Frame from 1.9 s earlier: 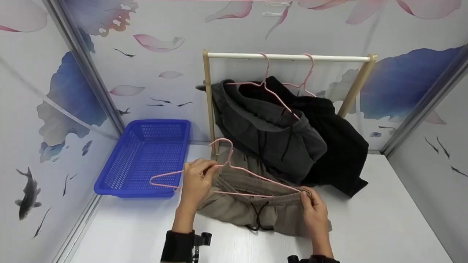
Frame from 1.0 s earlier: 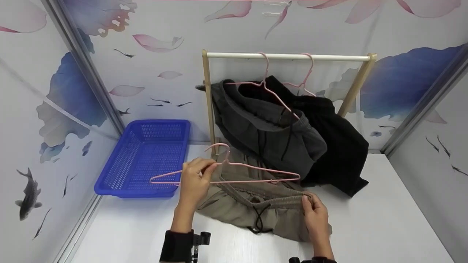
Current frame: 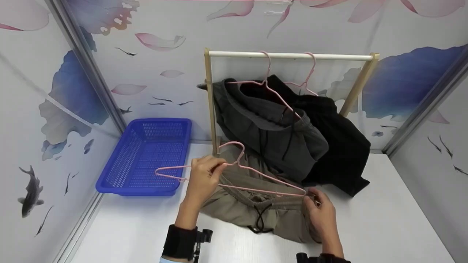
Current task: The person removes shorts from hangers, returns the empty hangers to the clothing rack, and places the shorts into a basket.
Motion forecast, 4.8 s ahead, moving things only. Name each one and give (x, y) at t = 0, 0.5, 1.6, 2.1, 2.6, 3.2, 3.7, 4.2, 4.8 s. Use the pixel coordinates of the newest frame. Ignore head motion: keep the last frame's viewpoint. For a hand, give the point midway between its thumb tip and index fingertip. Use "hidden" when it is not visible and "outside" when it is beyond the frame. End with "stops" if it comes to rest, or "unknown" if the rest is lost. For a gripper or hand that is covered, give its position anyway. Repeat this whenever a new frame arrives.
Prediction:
pink hanger: (234, 175) (242, 178) (250, 175) (257, 166) (271, 157) (279, 148) (278, 145) (273, 137) (267, 126)
left hand: (232, 165) (241, 166) (248, 158) (247, 157) (245, 158) (240, 158) (236, 158) (233, 159) (230, 159)
right hand: (310, 193) (306, 189) (304, 198) (312, 196) (321, 194) (325, 190) (322, 187) (320, 179) (315, 168)

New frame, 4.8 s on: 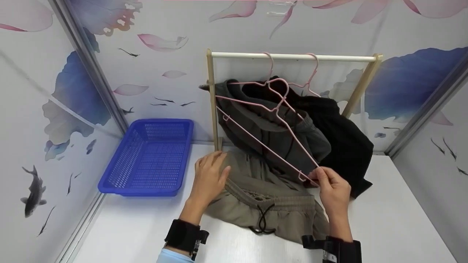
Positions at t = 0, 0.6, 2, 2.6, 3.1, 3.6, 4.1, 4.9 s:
pink hanger: (269, 127) (266, 117) (252, 102) stops
left hand: (232, 160) (230, 159) (225, 157) (226, 162) (233, 170) (240, 177) (246, 183) (259, 191)
right hand: (318, 170) (313, 161) (298, 138) (293, 141) (300, 147) (305, 160) (307, 172) (306, 188)

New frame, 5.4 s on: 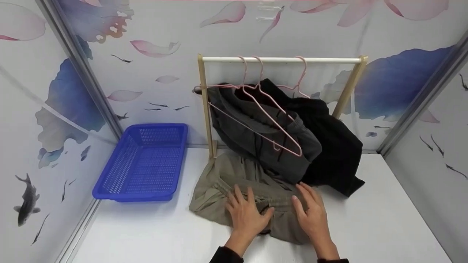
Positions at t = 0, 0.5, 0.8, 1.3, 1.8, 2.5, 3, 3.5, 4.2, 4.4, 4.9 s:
khaki shorts: (253, 202) (251, 200) (252, 201) (252, 200) (249, 198) (243, 203) (243, 206) (242, 208) (238, 198) (231, 192) (217, 177)
left hand: (264, 196) (268, 196) (269, 196) (268, 197) (256, 190) (238, 194) (237, 202) (235, 201) (230, 187) (224, 183) (208, 170)
right hand: (298, 190) (295, 191) (294, 191) (288, 192) (287, 193) (277, 197) (272, 199) (268, 196) (269, 191) stops

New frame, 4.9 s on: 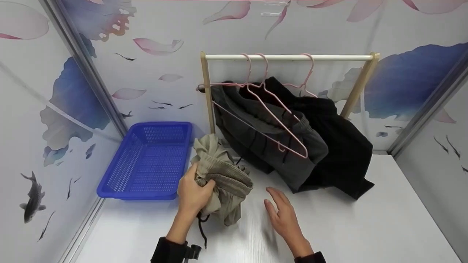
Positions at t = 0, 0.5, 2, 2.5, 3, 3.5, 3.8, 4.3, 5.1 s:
khaki shorts: (219, 180) (208, 164) (159, 132) (153, 140) (149, 156) (156, 165) stops
left hand: (211, 170) (199, 156) (150, 124) (144, 134) (154, 149) (156, 160) (162, 166) (166, 177) (167, 188)
right hand: (269, 193) (266, 193) (260, 191) (261, 194) (262, 196) stops

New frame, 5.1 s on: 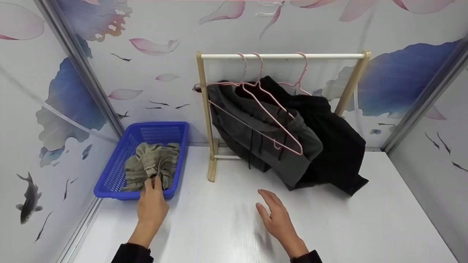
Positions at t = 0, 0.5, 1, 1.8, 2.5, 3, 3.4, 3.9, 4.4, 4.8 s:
left hand: (165, 187) (165, 164) (159, 147) (175, 148) (213, 140) (231, 141) (240, 147) (251, 149) stops

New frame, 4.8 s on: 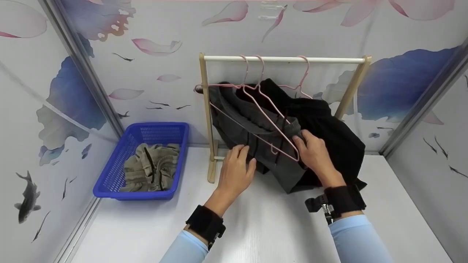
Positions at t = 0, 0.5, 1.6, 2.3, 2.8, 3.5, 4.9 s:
dark gray shorts: (263, 137) (265, 137) (271, 134) (275, 137) (273, 144) (271, 150) (272, 171)
pink hanger: (260, 90) (263, 90) (277, 87) (283, 90) (283, 99) (284, 112) (276, 139)
left hand: (255, 152) (258, 153) (255, 155) (252, 157) (248, 161) (243, 165) (240, 174)
right hand: (300, 140) (306, 139) (320, 138) (324, 145) (324, 153) (321, 162) (319, 185)

